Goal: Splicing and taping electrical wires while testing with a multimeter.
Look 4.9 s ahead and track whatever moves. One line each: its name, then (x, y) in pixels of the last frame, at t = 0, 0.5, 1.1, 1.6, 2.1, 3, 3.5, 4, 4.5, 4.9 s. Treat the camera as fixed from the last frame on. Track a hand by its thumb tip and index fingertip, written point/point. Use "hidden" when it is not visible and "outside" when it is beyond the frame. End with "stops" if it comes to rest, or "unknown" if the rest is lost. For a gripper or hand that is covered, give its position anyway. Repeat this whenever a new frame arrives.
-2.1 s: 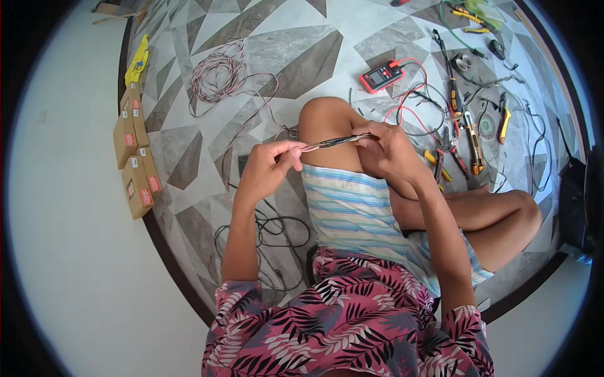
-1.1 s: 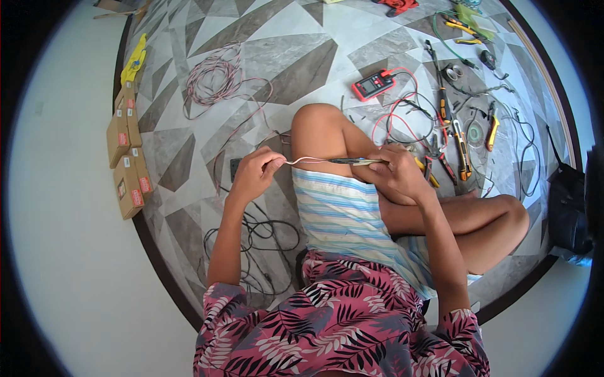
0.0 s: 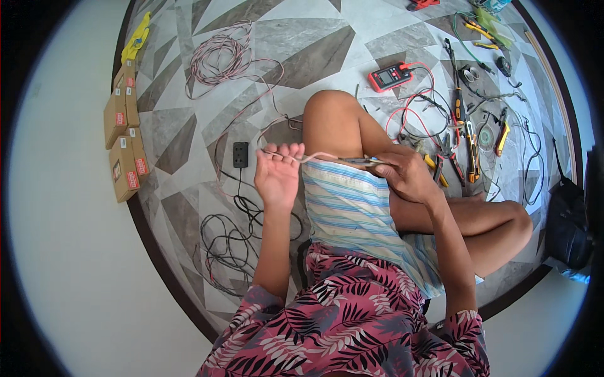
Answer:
spliced pink-and-black wire and beige cable: (355, 161) (342, 162) (348, 147) (346, 141) (342, 145) (326, 141) (302, 129) (325, 142) (347, 149) (347, 149)
left hand: (251, 150)/(273, 148) (237, 128)/(254, 130) (224, 103)/(232, 112) (220, 94)/(226, 107) (212, 94)/(219, 101) (316, 145)/(323, 125) (298, 132)/(303, 118) (314, 143)/(318, 129) (359, 184)/(366, 183) (357, 183)/(364, 178)
right hand: (383, 167)/(383, 160) (374, 176)/(380, 173) (383, 167)/(385, 159) (382, 163)/(390, 158) (385, 166)/(392, 165) (436, 249)/(450, 215) (397, 295)/(406, 268) (419, 265)/(424, 242) (391, 247)/(398, 234) (426, 169)/(424, 164)

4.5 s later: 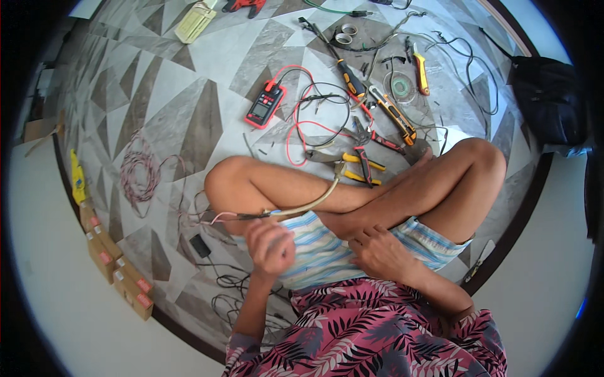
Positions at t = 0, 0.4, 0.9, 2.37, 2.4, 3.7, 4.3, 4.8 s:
short beige insulation sleeve piece: hidden hidden (336, 138) (338, 158) (337, 157) (342, 154) (326, 146) (266, 203)
left hand: (286, 235)/(289, 233) (285, 233)/(285, 230) (290, 224)/(286, 218) (332, 144)/(341, 148) (330, 146)/(338, 150) (340, 148)/(338, 151) (311, 154)/(308, 154) (250, 224)/(255, 220)
right hand: (357, 261)/(357, 246) (351, 171)/(347, 167) (343, 143)/(341, 142) (347, 161)/(342, 152) (344, 161)/(340, 152) (348, 154)/(346, 147) (335, 141)/(338, 122) (280, 207)/(274, 199)

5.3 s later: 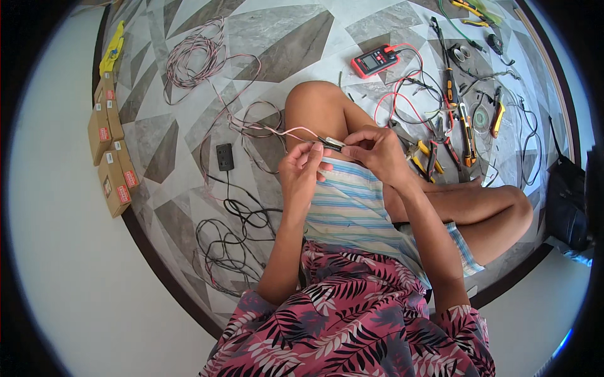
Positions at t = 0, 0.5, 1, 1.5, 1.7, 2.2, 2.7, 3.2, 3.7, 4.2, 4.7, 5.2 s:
spliced pink-and-black wire and beige cable: (331, 146) (329, 151) (327, 154) (326, 154) (326, 155) (325, 153) (327, 153) (328, 154) (324, 154) (326, 155) (323, 157) (319, 156)
short beige insulation sleeve piece: (334, 142) (331, 147) (329, 150) (326, 151) (327, 151) (325, 152) (326, 152) (327, 153) (324, 153) (324, 154) (321, 157) (318, 156)
left hand: (319, 144)/(321, 145) (328, 151)/(323, 147) (326, 155)/(320, 149) (325, 155)/(319, 147) (325, 155)/(319, 148) (325, 155)/(321, 147) (325, 156)/(322, 145) (327, 155)/(322, 147) (325, 155)/(322, 149) (319, 152)/(319, 151) (327, 156)/(322, 154) (320, 154)/(321, 152)
right hand: (347, 152)/(347, 146) (346, 155)/(345, 150) (348, 153)/(340, 149) (344, 158)/(338, 153) (341, 162)/(336, 153) (337, 159)/(333, 152) (339, 159)/(335, 152) (338, 160)/(336, 152) (337, 161)/(334, 156) stops

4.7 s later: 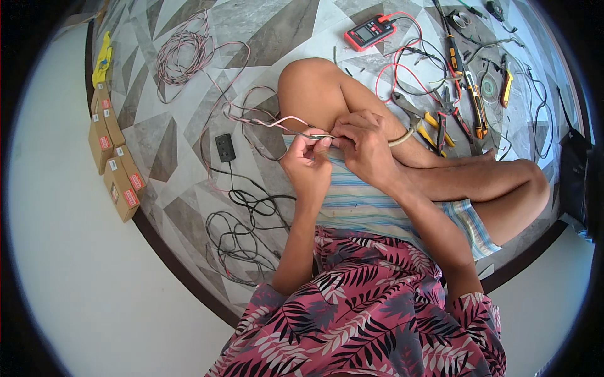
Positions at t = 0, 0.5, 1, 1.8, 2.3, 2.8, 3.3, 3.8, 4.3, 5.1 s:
small beige insulation scrap: hidden hidden hidden hidden hidden hidden hidden (473, 65) (439, 77) (339, 121)
left hand: (328, 135)/(323, 134) (321, 134)/(322, 132) (275, 145)/(258, 133) (295, 117)/(297, 108) (258, 120)/(256, 112) (236, 132)/(233, 126) (231, 143)/(227, 137) (237, 139)/(235, 134) (268, 115)/(264, 107) (319, 138)/(314, 137)
right hand: (340, 142)/(339, 133) (339, 141)/(338, 138) (338, 149)/(338, 133) (428, 68)/(423, 64) (422, 76)/(422, 72) (440, 62)/(436, 59) (443, 60)/(439, 48) (473, 69)/(469, 63) (463, 83)/(460, 77) (346, 128)/(343, 122)

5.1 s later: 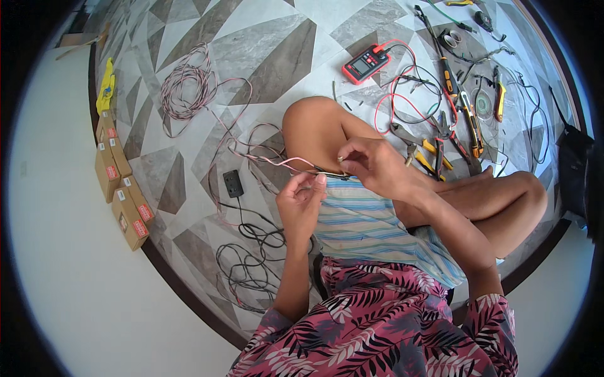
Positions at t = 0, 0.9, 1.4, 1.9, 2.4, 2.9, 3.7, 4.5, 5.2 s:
spliced pink-and-black wire and beige cable: (331, 174) (332, 183) (329, 186) (327, 184) (328, 185) (327, 180) (338, 176) (341, 181) (352, 187)
short beige insulation sleeve piece: (331, 174) (330, 184) (328, 189) hidden hidden hidden (340, 179) (343, 183) hidden
small beige insulation scrap: (341, 159) (325, 168) (327, 175) (328, 175) (328, 177) (326, 165) hidden hidden hidden
left hand: (322, 177)/(318, 175) (325, 188)/(324, 179) (329, 192)/(326, 183) (323, 184)/(321, 174) (323, 176)/(323, 171) (329, 185)/(324, 176) (332, 178)/(330, 170) (338, 180)/(335, 169) (349, 175)/(348, 182)
right hand: (347, 166)/(344, 160) (335, 173)/(329, 168) (340, 177)/(334, 172) (340, 179)/(334, 174) (340, 179)/(335, 174) (338, 170)/(337, 164) (352, 184)/(350, 174) (351, 189)/(349, 180) (361, 188)/(355, 181)

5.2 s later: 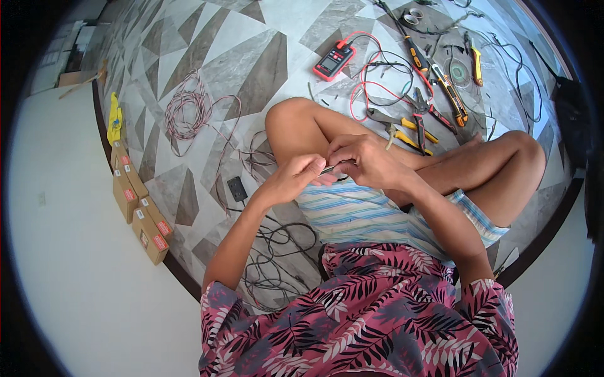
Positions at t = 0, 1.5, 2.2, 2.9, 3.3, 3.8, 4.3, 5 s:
spliced pink-and-black wire and beige cable: (329, 170) (301, 165) (321, 172) (323, 180) (323, 180) (323, 180) (323, 180) hidden
black electrical tape roll: hidden hidden (524, 192) (372, 212) (359, 220) (353, 220) (336, 222) (312, 194)
left hand: (326, 160)/(331, 168) (302, 163)/(303, 167) (317, 174)/(326, 168) (349, 213)/(349, 186) (370, 239)/(359, 225) (366, 243)/(356, 227) (349, 238)/(337, 237) (302, 217)/(317, 198)
right hand: (341, 171)/(334, 165) (533, 141)/(537, 133) (516, 210)/(513, 197) (385, 218)/(374, 210) (373, 228)/(373, 207) (375, 223)/(378, 216) (390, 209)/(397, 207) (495, 191)/(497, 160)

